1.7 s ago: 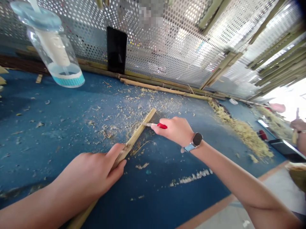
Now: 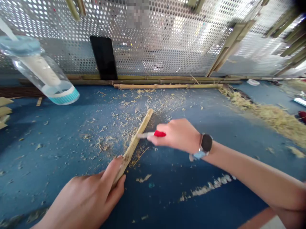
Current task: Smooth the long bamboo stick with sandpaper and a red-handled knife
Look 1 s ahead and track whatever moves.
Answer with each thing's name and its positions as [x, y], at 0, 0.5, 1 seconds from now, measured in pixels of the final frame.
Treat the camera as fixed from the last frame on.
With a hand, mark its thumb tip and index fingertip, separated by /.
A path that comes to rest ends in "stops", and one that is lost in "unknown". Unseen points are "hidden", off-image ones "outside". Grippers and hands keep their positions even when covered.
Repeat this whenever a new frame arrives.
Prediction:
red-handled knife: [156, 134] [157, 137] [159, 127]
left hand: [116, 175]/[120, 164] [112, 181]/[119, 167] [114, 178]/[120, 166]

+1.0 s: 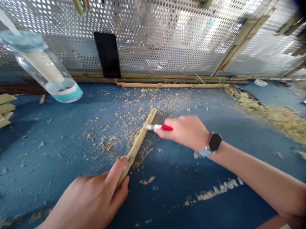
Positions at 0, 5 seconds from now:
red-handled knife: [163, 127] [184, 101]
left hand: [116, 179]/[122, 166] [122, 173]/[119, 164]
right hand: [153, 136]/[172, 139] [177, 99]/[187, 108]

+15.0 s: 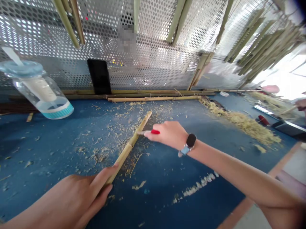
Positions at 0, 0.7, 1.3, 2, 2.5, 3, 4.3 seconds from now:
long bamboo stick: [116, 169] [117, 165] [117, 163] [106, 163] [128, 145] [134, 159] [140, 154]
red-handled knife: [153, 132] [162, 108] [157, 115] [208, 110] [208, 111] [200, 112] [176, 130]
right hand: [147, 128]/[162, 132] [153, 116]/[167, 121] [152, 113]/[165, 118] [200, 110]/[203, 120] [204, 108]/[204, 116] [196, 113]/[197, 116] [172, 131]/[177, 133]

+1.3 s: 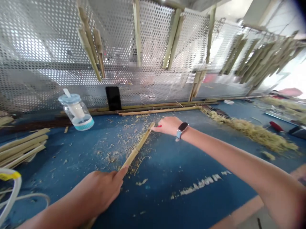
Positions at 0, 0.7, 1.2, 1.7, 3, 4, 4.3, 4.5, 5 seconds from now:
long bamboo stick: [126, 165] [118, 162] [134, 150] [139, 161] [143, 157] [109, 136] [91, 156] stops
red-handled knife: [158, 125] [207, 119] [208, 119] [200, 121] [175, 138] [175, 133] [119, 162] [142, 159] [158, 131]
left hand: [116, 181]/[127, 169] [138, 148]/[136, 138] [163, 134]/[159, 127] [140, 170]/[132, 172] [161, 142]/[158, 148] [119, 137]/[115, 134] [111, 141]/[107, 146] stops
right hand: [154, 124]/[166, 128] [199, 119]/[205, 128] [203, 117]/[205, 124] [196, 122]/[199, 124] [171, 139]/[178, 141] [171, 136]/[176, 136] [118, 166]/[127, 165] [140, 159]/[150, 159] [154, 128]/[166, 133]

